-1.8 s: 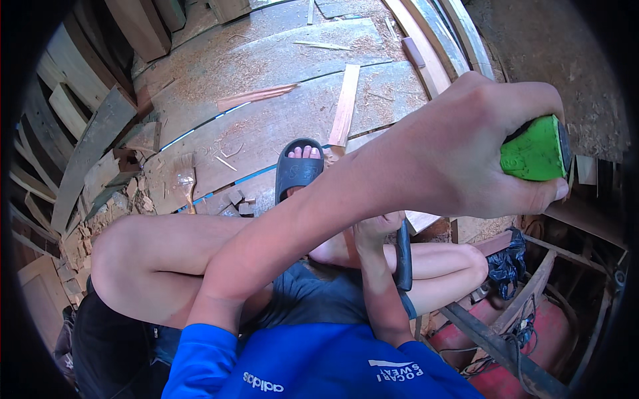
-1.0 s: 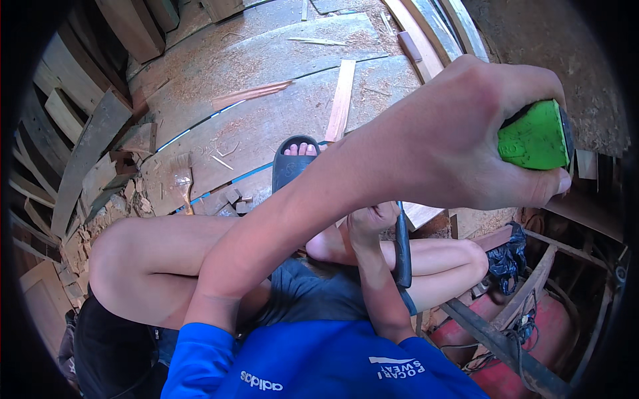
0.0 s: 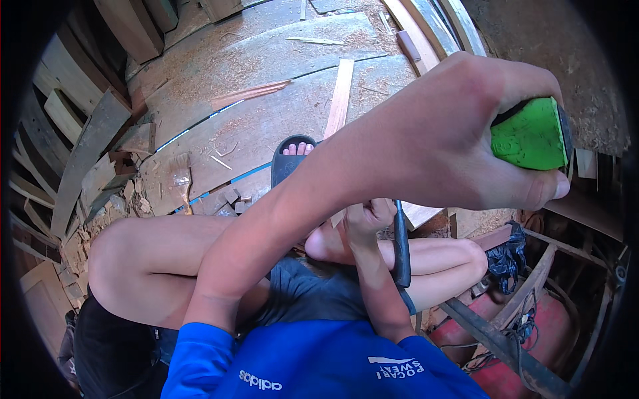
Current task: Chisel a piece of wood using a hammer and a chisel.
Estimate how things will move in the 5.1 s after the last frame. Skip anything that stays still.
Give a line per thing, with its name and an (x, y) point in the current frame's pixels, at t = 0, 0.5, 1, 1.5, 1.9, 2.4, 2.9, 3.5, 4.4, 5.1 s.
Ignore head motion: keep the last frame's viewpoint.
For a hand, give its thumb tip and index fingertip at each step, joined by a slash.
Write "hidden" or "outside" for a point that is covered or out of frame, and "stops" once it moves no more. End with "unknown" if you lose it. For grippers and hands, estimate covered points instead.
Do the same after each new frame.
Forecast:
green-handled chisel: (529, 135) (523, 135) (519, 145) (487, 153) (472, 148) (455, 146) (469, 161) (484, 169) (487, 151) (489, 165)
left hand: (554, 199)/(533, 147) (544, 195)/(527, 141) (537, 200)/(531, 148) (505, 191)/(501, 172) (502, 192)/(499, 159) (488, 182)/(484, 157) (503, 203)/(485, 152) (497, 212)/(502, 177) (507, 195)/(504, 166) (506, 205)/(507, 174)
right hand: (355, 181)/(356, 195) (361, 190)/(359, 185) (365, 192)/(372, 175) (362, 187)/(362, 174) (369, 184)/(366, 163) (371, 182)/(369, 160) (358, 187)/(366, 162) (358, 183)/(363, 174) (366, 180)/(361, 172) (365, 181)/(363, 176)

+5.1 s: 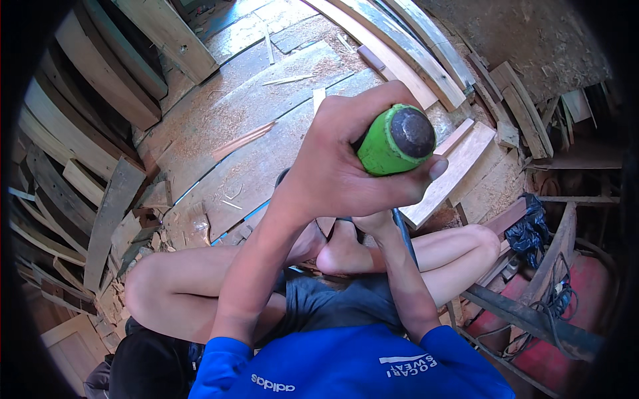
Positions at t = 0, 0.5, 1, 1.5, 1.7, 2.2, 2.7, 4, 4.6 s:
green-handled chisel: (394, 142) (390, 132) (369, 131) (361, 142) (349, 141) (343, 143) (342, 146) (358, 134) (358, 132)
claw hammer with black grip: (401, 224) (401, 224) (401, 224) (401, 224) (401, 224) (401, 224) (400, 218) hidden (557, 95)
left hand: (433, 171)/(413, 142) (434, 162)/(415, 130) (422, 160)/(397, 131) (409, 161)/(388, 142) (400, 159)/(379, 141) (394, 157)/(373, 142) (392, 158)/(370, 146) (394, 144)/(371, 141) (393, 144)/(372, 145)
right hand: (347, 192)/(343, 188) (343, 194)/(338, 187) (351, 194)/(339, 179) (356, 196)/(332, 171) (355, 195)/(330, 170) (354, 194)/(330, 170) (376, 195)/(386, 177) unknown

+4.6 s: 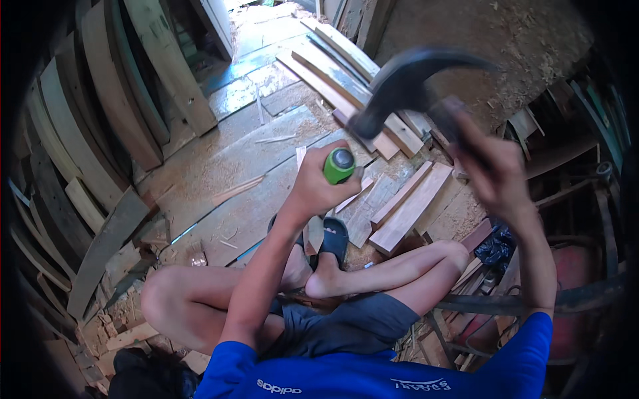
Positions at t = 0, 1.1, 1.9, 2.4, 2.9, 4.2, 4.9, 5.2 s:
green-handled chisel: (338, 168) (343, 166) (342, 171) (341, 178) (341, 171) (355, 179) (333, 177) (331, 177)
claw hammer with black grip: (444, 122) (512, 98) (484, 104) (433, 149) (560, 105) (414, 169) (437, 151) (441, 131)
right hand: (463, 148)/(455, 98) (462, 152)/(456, 94) (472, 142)/(465, 96) (460, 156)/(448, 113) (502, 133)/(514, 79) (447, 180)/(420, 132) (462, 165)/(451, 119) (456, 162)/(440, 111)

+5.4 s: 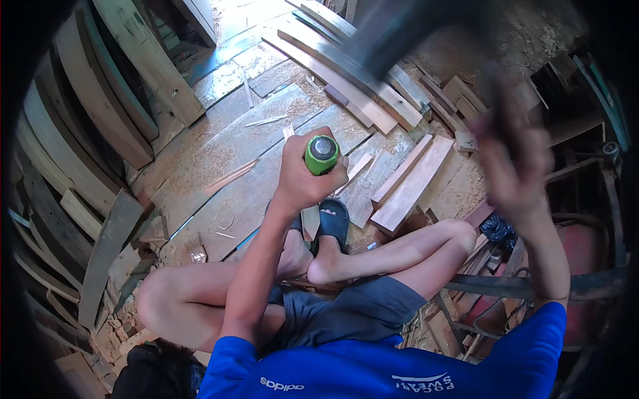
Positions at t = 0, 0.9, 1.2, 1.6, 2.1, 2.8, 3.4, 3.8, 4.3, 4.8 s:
green-handled chisel: (321, 157) (318, 160) (311, 157) (313, 158) (307, 155) (310, 150) (307, 151) (305, 151) (315, 155) (302, 151)
claw hammer with black grip: (493, 85) (423, 123) (453, 89) (471, 82) (537, 95) (506, 80) (450, 118) (512, 102) (385, 141) (518, 127)
left hand: (346, 163)/(331, 164) (339, 164)/(327, 164) (338, 168)/(325, 168) (336, 166)/(322, 165) (332, 163)/(319, 166) (334, 159)/(323, 161) (329, 160)/(319, 159) (331, 159)/(320, 161) (332, 158)/(324, 157) (326, 159)/(316, 161)
right hand: (460, 140)/(439, 87) (446, 149)/(426, 101) (460, 135)/(454, 74) (471, 124)/(470, 60) (500, 88)/(547, 20) (467, 125)/(468, 69) (454, 134)/(457, 70) (457, 137)/(461, 71) (426, 162)/(399, 124) (458, 119)/(460, 76)

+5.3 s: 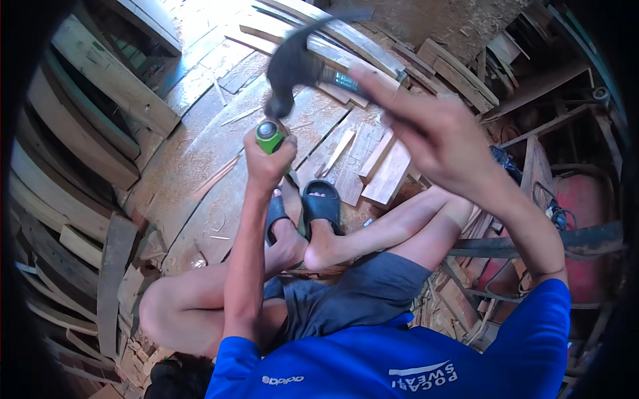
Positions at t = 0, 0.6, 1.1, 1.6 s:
claw hammer with black grip: (357, 90) (349, 107) (470, 59) (350, 109)
right hand: (399, 119)/(370, 71) (395, 109)/(363, 68) (423, 78)/(407, 28) (385, 122)/(353, 80)

